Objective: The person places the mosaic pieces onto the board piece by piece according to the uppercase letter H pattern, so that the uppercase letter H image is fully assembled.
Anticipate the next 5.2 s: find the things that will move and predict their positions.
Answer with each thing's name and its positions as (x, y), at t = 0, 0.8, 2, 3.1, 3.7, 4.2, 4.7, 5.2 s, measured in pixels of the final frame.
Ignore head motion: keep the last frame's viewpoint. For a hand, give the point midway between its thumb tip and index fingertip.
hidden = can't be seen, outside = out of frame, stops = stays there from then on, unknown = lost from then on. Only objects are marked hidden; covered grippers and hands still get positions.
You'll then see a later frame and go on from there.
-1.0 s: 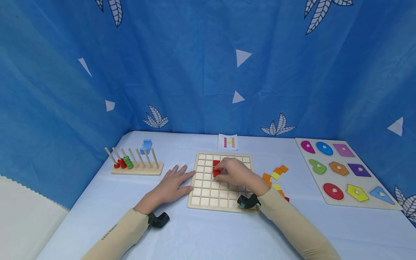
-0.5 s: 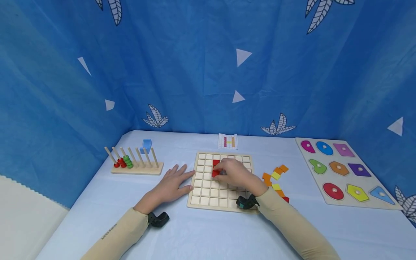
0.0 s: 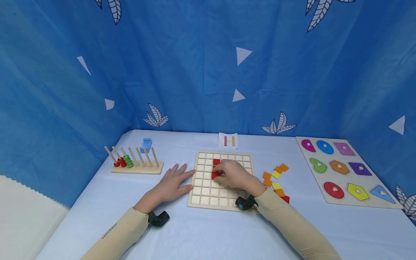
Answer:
right hand: (213, 178) (213, 178) (215, 178) (237, 177) (260, 177) (276, 186) (284, 197) (283, 203)

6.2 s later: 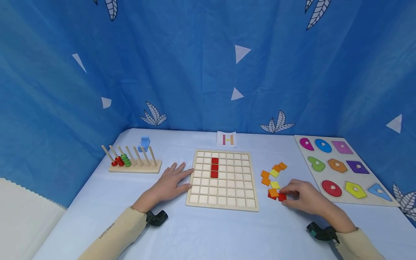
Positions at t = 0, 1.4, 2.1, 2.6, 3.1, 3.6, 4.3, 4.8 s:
red square mosaic tile: (282, 196) (283, 194) (273, 184) (249, 178) (229, 177) (217, 180) (214, 181) (213, 181)
right hand: (281, 201) (283, 199) (273, 188) (248, 182) (229, 182) (216, 184) stops

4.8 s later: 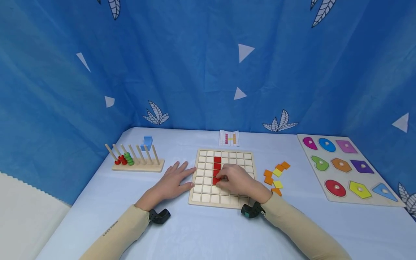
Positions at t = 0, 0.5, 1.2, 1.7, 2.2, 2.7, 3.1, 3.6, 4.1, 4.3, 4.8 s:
right hand: (215, 184) (217, 184) (234, 181) (251, 186) (265, 196) (274, 197) stops

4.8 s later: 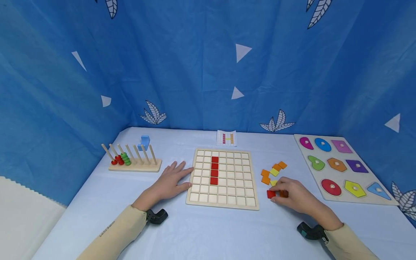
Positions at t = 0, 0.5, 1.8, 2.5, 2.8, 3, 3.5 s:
red square mosaic tile: (271, 194) (271, 194) (234, 187) (216, 187) (214, 188) stops
right hand: (271, 198) (271, 198) (233, 191) (214, 191) stops

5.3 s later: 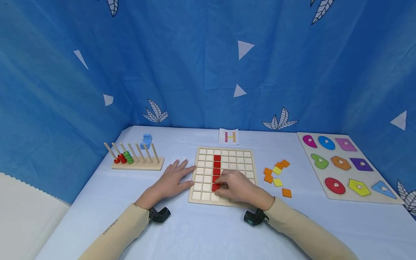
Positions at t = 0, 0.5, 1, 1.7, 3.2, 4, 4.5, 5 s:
right hand: (214, 191) (214, 190) (214, 191) (215, 191) (263, 175) (277, 185) stops

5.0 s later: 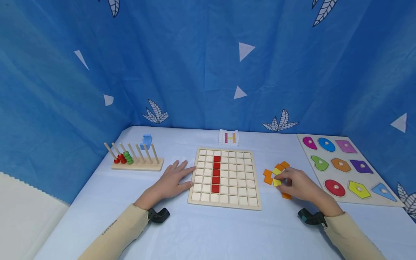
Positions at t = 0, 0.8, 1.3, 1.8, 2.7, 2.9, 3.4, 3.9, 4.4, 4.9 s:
yellow square mosaic tile: (277, 183) (278, 181) (277, 182) (269, 177) (236, 170) (230, 169) (225, 170) stops
right hand: (277, 186) (278, 185) (278, 186) (269, 180) (235, 173) (230, 173) (223, 174) stops

